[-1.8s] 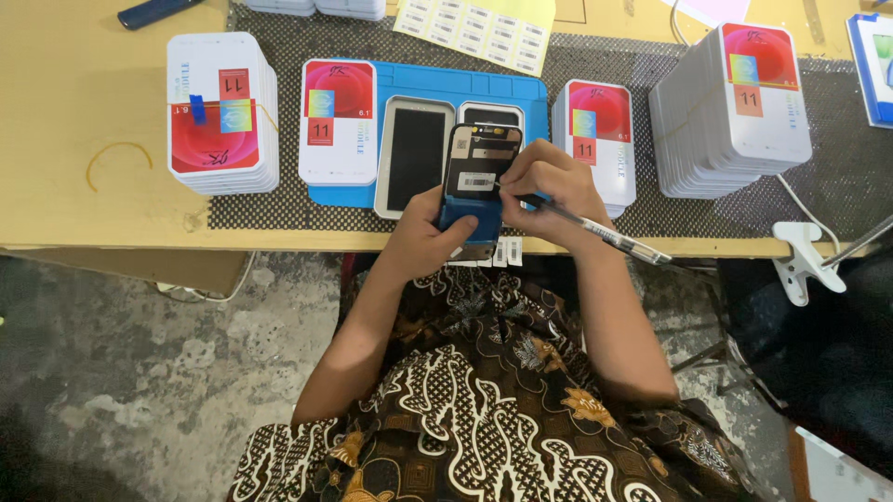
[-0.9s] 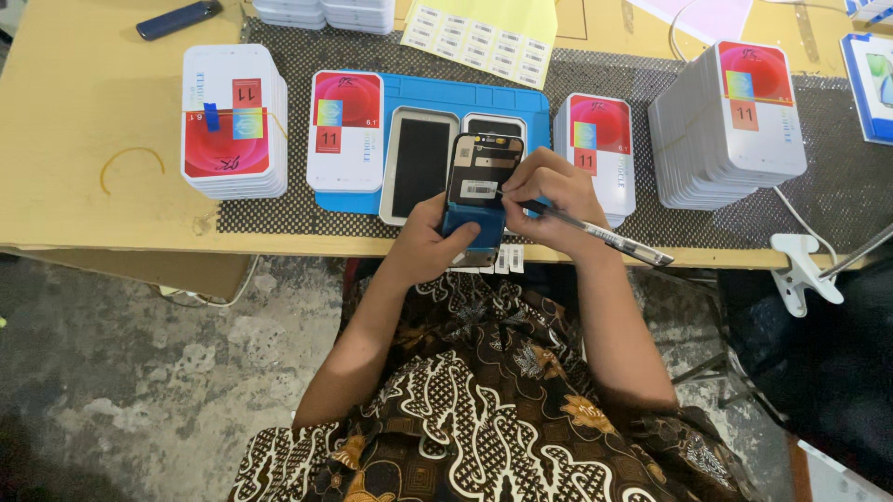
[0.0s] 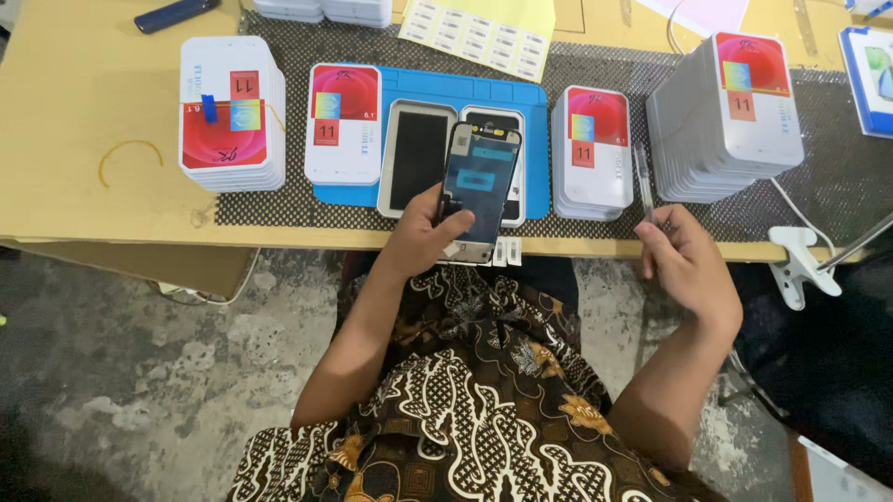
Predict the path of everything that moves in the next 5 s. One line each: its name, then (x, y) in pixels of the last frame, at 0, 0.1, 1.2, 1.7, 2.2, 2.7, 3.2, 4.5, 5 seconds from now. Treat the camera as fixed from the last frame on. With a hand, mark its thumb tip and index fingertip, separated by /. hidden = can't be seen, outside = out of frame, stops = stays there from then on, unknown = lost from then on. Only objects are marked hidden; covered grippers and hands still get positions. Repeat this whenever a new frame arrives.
marker pen: (646, 199) (652, 192) (623, 211) stops
phone screen with barcode sticker: (476, 192) (479, 192) (482, 129) (496, 139) (490, 157) (488, 167) (486, 169) hidden hidden
white and red tin lid: (416, 159) (416, 159) (416, 159) (416, 159) (416, 159) (418, 157) (413, 143) (490, 165) (487, 164)
left hand: (470, 213)/(484, 190) (468, 205)/(482, 195) (500, 188)/(487, 112) (462, 160)/(472, 127) (463, 181)/(472, 160) (470, 194)/(462, 175) (445, 191)/(439, 198) (468, 222)/(463, 198) (470, 233)/(462, 195)
right hand: (644, 223)/(644, 236) (654, 212)/(652, 230) (488, 197)/(492, 146) (517, 189)/(528, 140) (507, 212)/(514, 167) (508, 215)/(500, 186) (500, 221)/(504, 181) (503, 230)/(494, 196) (506, 228)/(493, 193)

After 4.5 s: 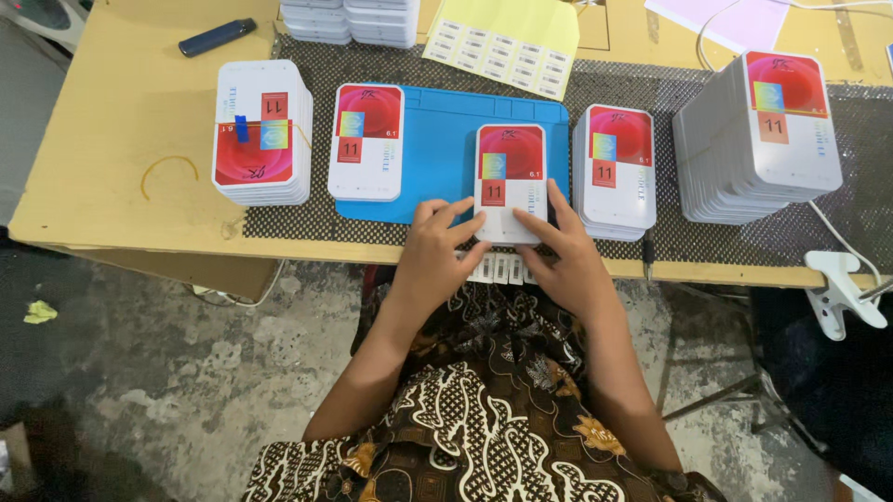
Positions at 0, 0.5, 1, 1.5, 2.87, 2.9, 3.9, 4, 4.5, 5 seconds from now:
white and red tin lid: (511, 184) (508, 183) (507, 183) (507, 185) (621, 162) stops
white and red tin lid: (367, 141) (367, 141) (367, 141) (367, 141) (367, 141) (367, 141) (494, 176) (497, 175) (499, 173) (463, 135)
left hand: (486, 239)/(483, 215) (489, 250)/(482, 212) (488, 254)/(492, 187) (498, 258)/(493, 177) (482, 202)/(450, 153) (458, 194)/(421, 146) (512, 229)/(492, 191) (515, 234)/(485, 187) (517, 227)/(487, 185) (446, 178)/(445, 149)
right hand: (522, 248)/(514, 214) (525, 246)/(513, 211) (518, 258)/(520, 177) (521, 257)/(529, 197) (645, 237)/(667, 192) (650, 237)/(667, 199) (520, 255)/(516, 216) (520, 254)/(520, 214) (521, 250)/(535, 202) (514, 252)/(530, 204)

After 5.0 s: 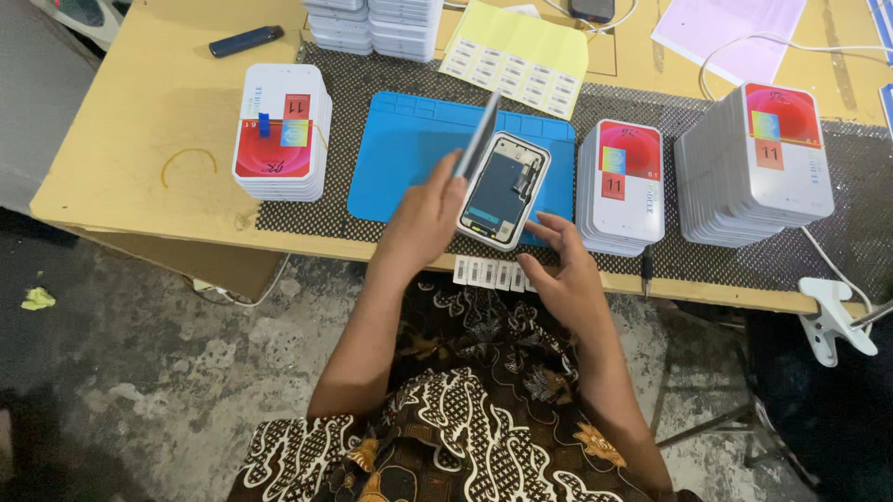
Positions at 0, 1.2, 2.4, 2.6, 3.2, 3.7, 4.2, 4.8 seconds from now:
white and red tin lid: (477, 146) (433, 174) stops
phone screen with blue film: (504, 190) (503, 183) (524, 155) (511, 166) (522, 197) (522, 206) (521, 205) (534, 199)
left hand: (459, 185)/(458, 159) (481, 228)/(485, 177) (497, 208)/(508, 185) (480, 192)/(497, 186) (498, 214)/(516, 175) (504, 223)/(514, 200) (505, 222)/(514, 198) (502, 230)/(495, 172)
right hand: (519, 261)/(537, 216) (538, 137)/(539, 141) (566, 206)/(598, 174) (542, 226)/(572, 204) (520, 233)/(529, 217) (515, 243)/(526, 227) (522, 242)/(531, 228) (530, 237)/(544, 225)

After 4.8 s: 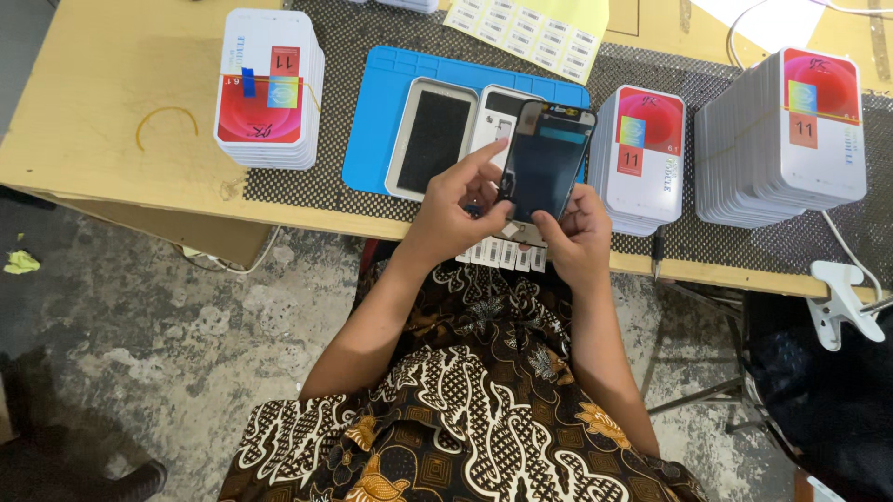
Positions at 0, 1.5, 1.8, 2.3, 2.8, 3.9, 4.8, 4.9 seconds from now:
left hand: (507, 204)/(503, 140) (513, 208)/(515, 146) (511, 208)/(517, 148) (496, 205)/(517, 148) (510, 205)/(507, 143) (523, 237)/(521, 145) (494, 222)/(516, 144) (494, 222)/(515, 146)
right hand: (536, 212)/(551, 199) (533, 210)/(577, 170) (532, 202)/(570, 171) (534, 201)/(572, 171) (538, 202)/(570, 175) (540, 204)/(571, 162) (539, 225)/(575, 148) (540, 226)/(574, 149)

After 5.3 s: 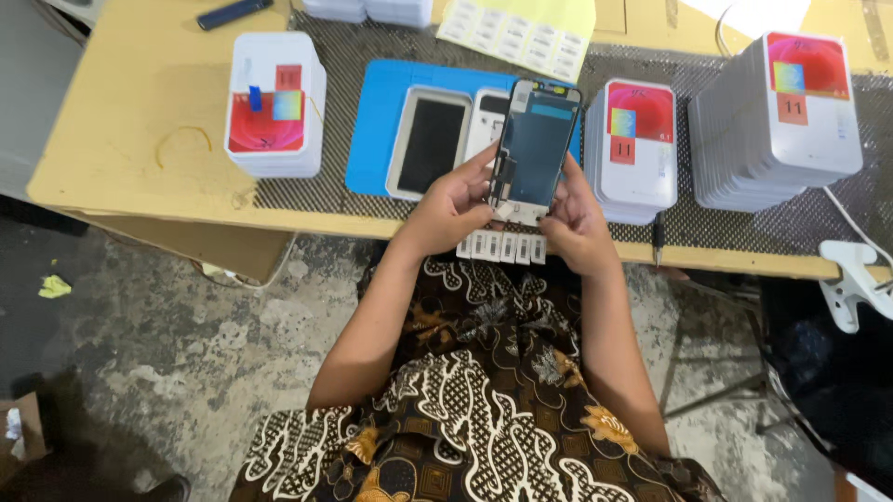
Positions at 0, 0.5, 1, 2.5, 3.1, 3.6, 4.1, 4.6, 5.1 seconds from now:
phone screen with blue film: (534, 152) (536, 154) (537, 162) (529, 193) (523, 205) (521, 202) (522, 217) (521, 225) (518, 232)
left hand: (497, 213)/(507, 140) (488, 200)/(496, 146) (490, 203)/(499, 153) (495, 198)/(506, 189) (484, 183)/(496, 192) (486, 185)/(497, 161) (490, 195)/(501, 170) (492, 208)/(511, 158) (487, 216)/(510, 170)
right hand: (540, 222)/(562, 148) (548, 214)/(557, 155) (552, 211)/(553, 165) (560, 208)/(552, 206) (560, 205)/(549, 212) (548, 204)/(554, 160) (546, 220)/(569, 145) (547, 227)/(554, 152) (546, 235)/(546, 166)

